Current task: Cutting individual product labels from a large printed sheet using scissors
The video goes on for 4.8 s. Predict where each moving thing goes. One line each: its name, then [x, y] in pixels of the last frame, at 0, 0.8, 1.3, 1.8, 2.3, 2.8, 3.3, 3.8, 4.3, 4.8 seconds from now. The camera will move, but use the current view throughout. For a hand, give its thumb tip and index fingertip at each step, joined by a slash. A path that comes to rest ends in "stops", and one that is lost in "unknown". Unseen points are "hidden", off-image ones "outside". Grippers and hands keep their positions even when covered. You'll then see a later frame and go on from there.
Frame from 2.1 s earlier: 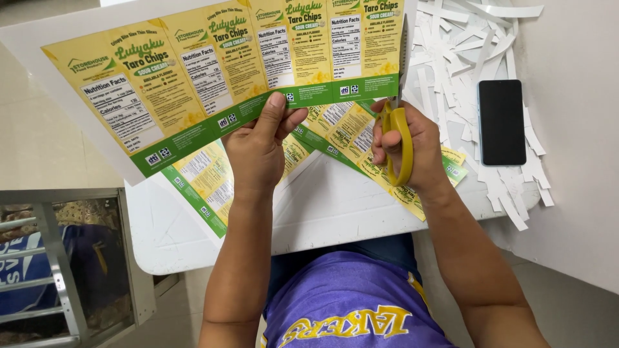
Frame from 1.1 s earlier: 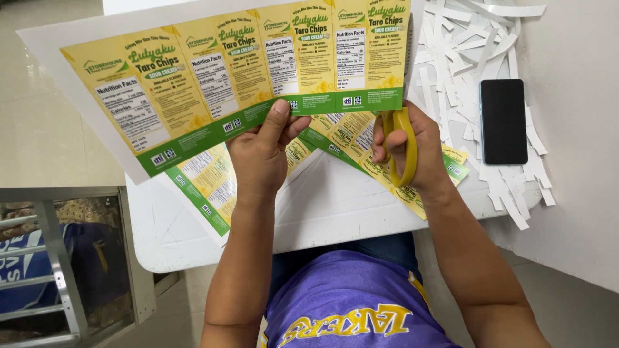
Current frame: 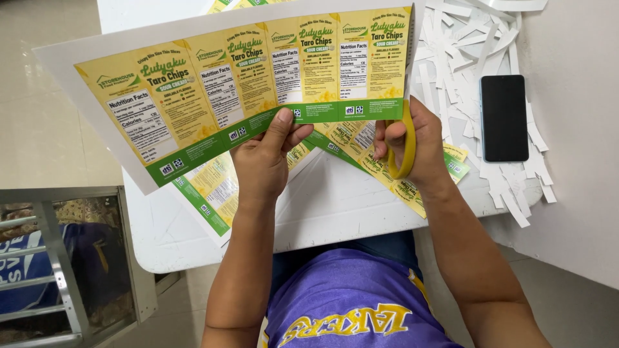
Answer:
yellow and green label strip: [244, 85] [256, 62] [251, 51] [328, 60] [308, 64] [310, 66] [318, 70] stops
yellow-handled scissors: [403, 110] [407, 95] [451, 70] [442, 82] [475, 73] [390, 155] [378, 139] stops
left hand: [284, 112]/[283, 106] [287, 90]/[290, 88] [278, 91]/[281, 85] [281, 57]/[270, 39] [294, 81]/[278, 60] [275, 48]/[264, 27] [288, 46]/[275, 65] [290, 48]/[276, 69] [291, 48]/[273, 71] [294, 51]/[289, 44]
right hand: [391, 129]/[380, 123] [394, 108]/[387, 110] [491, 65]/[420, 75] [397, 104]/[415, 84] [437, 69]/[473, 57] [412, 190]/[366, 153] [389, 181]/[358, 134] [387, 179]/[358, 132] [385, 177]/[358, 132] [384, 178]/[363, 134]

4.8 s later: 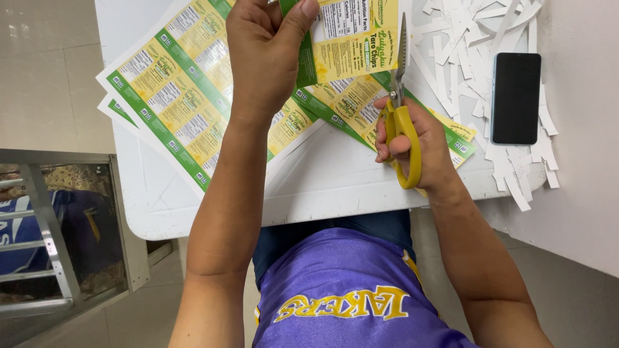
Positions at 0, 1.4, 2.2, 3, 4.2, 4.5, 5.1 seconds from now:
yellow and green label strip: [344, 29] [349, 19] [358, 22] [356, 22] [354, 33] stops
yellow-handled scissors: [398, 107] [401, 107] [409, 109] [404, 107] [407, 123] [407, 123] [413, 128]
left hand: [317, 1]/outside [320, 1]/outside [333, 29]/outside [332, 24]/outside [336, 4]/outside [333, 4]/outside [330, 9]/outside
right hand: [401, 149]/[377, 105] [386, 139]/[381, 108] [401, 148]/[383, 110] [387, 136]/[383, 107] [395, 158]/[383, 127] [400, 160]/[381, 127] [406, 158]/[381, 124]

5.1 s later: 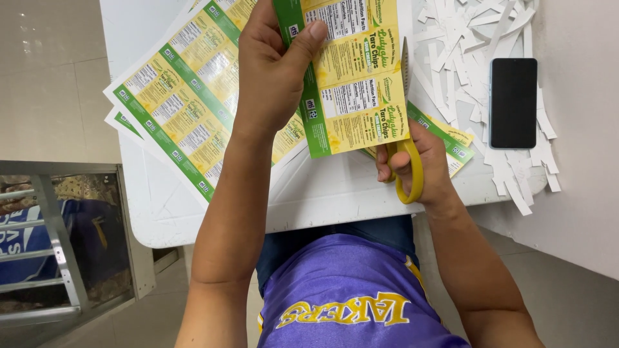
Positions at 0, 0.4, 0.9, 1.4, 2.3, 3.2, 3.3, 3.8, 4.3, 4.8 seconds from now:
yellow and green label strip: [343, 50] [343, 52] [342, 51] [341, 52] [344, 56] [349, 63] [349, 63] [350, 63] [347, 62] [351, 74]
left hand: [322, 26]/[311, 15] [325, 30]/[312, 19] [323, 27]/[310, 16] [321, 27]/[311, 14] [327, 36]/[319, 22] [331, 53]/[325, 30] [331, 53]/[325, 31] [331, 53]/[326, 29] [331, 57]/[325, 33] [336, 83]/[332, 57]
right hand: [400, 165]/[377, 132] [395, 167]/[377, 135] [392, 165]/[376, 134] [388, 159]/[375, 133] [396, 166]/[377, 138] [375, 166]/[376, 134] [376, 166]/[375, 133] [371, 164]/[374, 131] [370, 159]/[377, 122] [374, 146]/[377, 117]

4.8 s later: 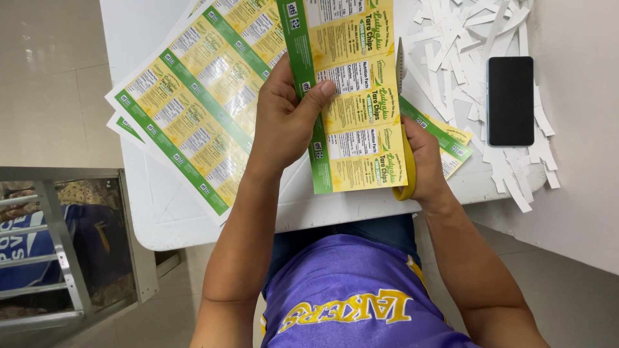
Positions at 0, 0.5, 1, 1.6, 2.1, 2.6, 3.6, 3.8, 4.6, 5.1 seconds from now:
yellow and green label strip: [346, 75] [347, 76] [347, 75] [349, 75] [356, 86] [356, 87] [351, 83] [349, 90] [355, 100] [355, 100]
left hand: [332, 85]/[327, 59] [331, 83]/[328, 57] [332, 82]/[328, 59] [334, 81]/[330, 58] [340, 99]/[340, 71] [341, 99]/[339, 73] [337, 48]/[331, 30] [337, 53]/[332, 44] [344, 64]/[339, 58] [345, 64]/[341, 56]
right hand: [371, 145]/[374, 117] [374, 143]/[375, 123] [376, 142]/[374, 122] [373, 144]/[375, 121] [383, 136]/[379, 119] [380, 139]/[378, 119] [374, 150]/[377, 122] [372, 156]/[375, 126] [376, 146]/[377, 125] [375, 147]/[378, 121]

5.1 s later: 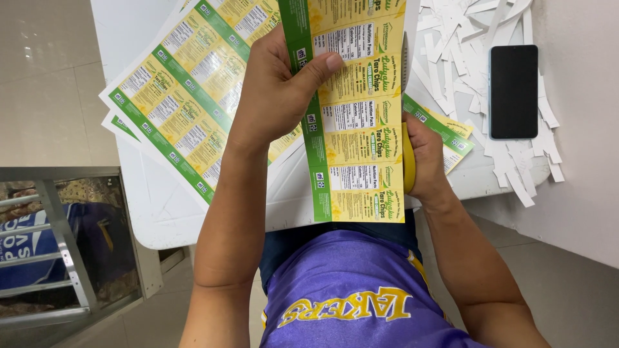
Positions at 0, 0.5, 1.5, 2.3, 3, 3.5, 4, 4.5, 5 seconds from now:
yellow and green label strip: [351, 95] [351, 95] [356, 115] [356, 115] [361, 132] [361, 131] [363, 129] [367, 144] [366, 143]
yellow-handled scissors: [405, 130] [405, 130] [410, 127] [409, 127] [414, 123] [414, 124] [414, 122] stops
left hand: [339, 58]/[335, 49] [340, 57]/[336, 49] [346, 80]/[345, 74] [346, 81]/[345, 72] [356, 100]/[357, 92] [357, 100]/[357, 93] [357, 100]/[357, 93] [365, 112]/[364, 108] [365, 113]/[364, 110]
right hand: [374, 142]/[377, 116] [374, 142]/[377, 118] [383, 135]/[383, 120] [381, 132]/[380, 115] [388, 132]/[384, 121] [382, 140]/[386, 117] [379, 142]/[384, 114] [386, 138]/[392, 114] [385, 138]/[389, 112]

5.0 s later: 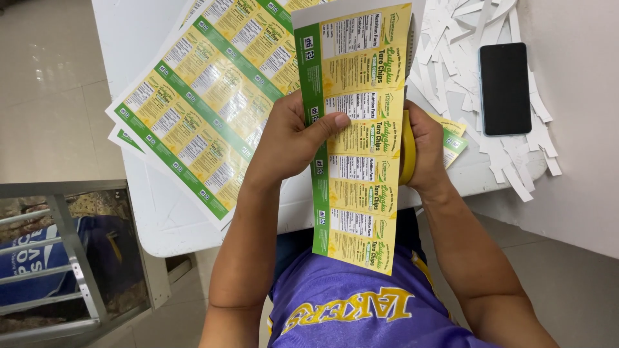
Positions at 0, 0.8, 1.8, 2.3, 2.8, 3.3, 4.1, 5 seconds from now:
yellow and green label strip: [356, 143] [355, 145] [329, 112] [345, 78] [268, 45] [237, 31] [231, 27] [233, 24]
yellow-handled scissors: [407, 119] [408, 112] [443, 39] [440, 71] [419, 94] [399, 106] [393, 80] [393, 80]
left hand: [352, 115]/[352, 111] [351, 121]/[353, 115] [324, 101]/[322, 81] [266, 115]/[292, 96] [287, 75]/[294, 70] [261, 57]/[273, 74] [256, 52]/[269, 78] [260, 59]/[261, 55]
right hand: [377, 138]/[380, 113] [374, 129]/[378, 109] [461, 17]/[420, 40] [413, 63]/[415, 65] [403, 106]/[391, 98] [406, 139]/[375, 108] [394, 109]/[368, 82] [399, 110]/[366, 81]

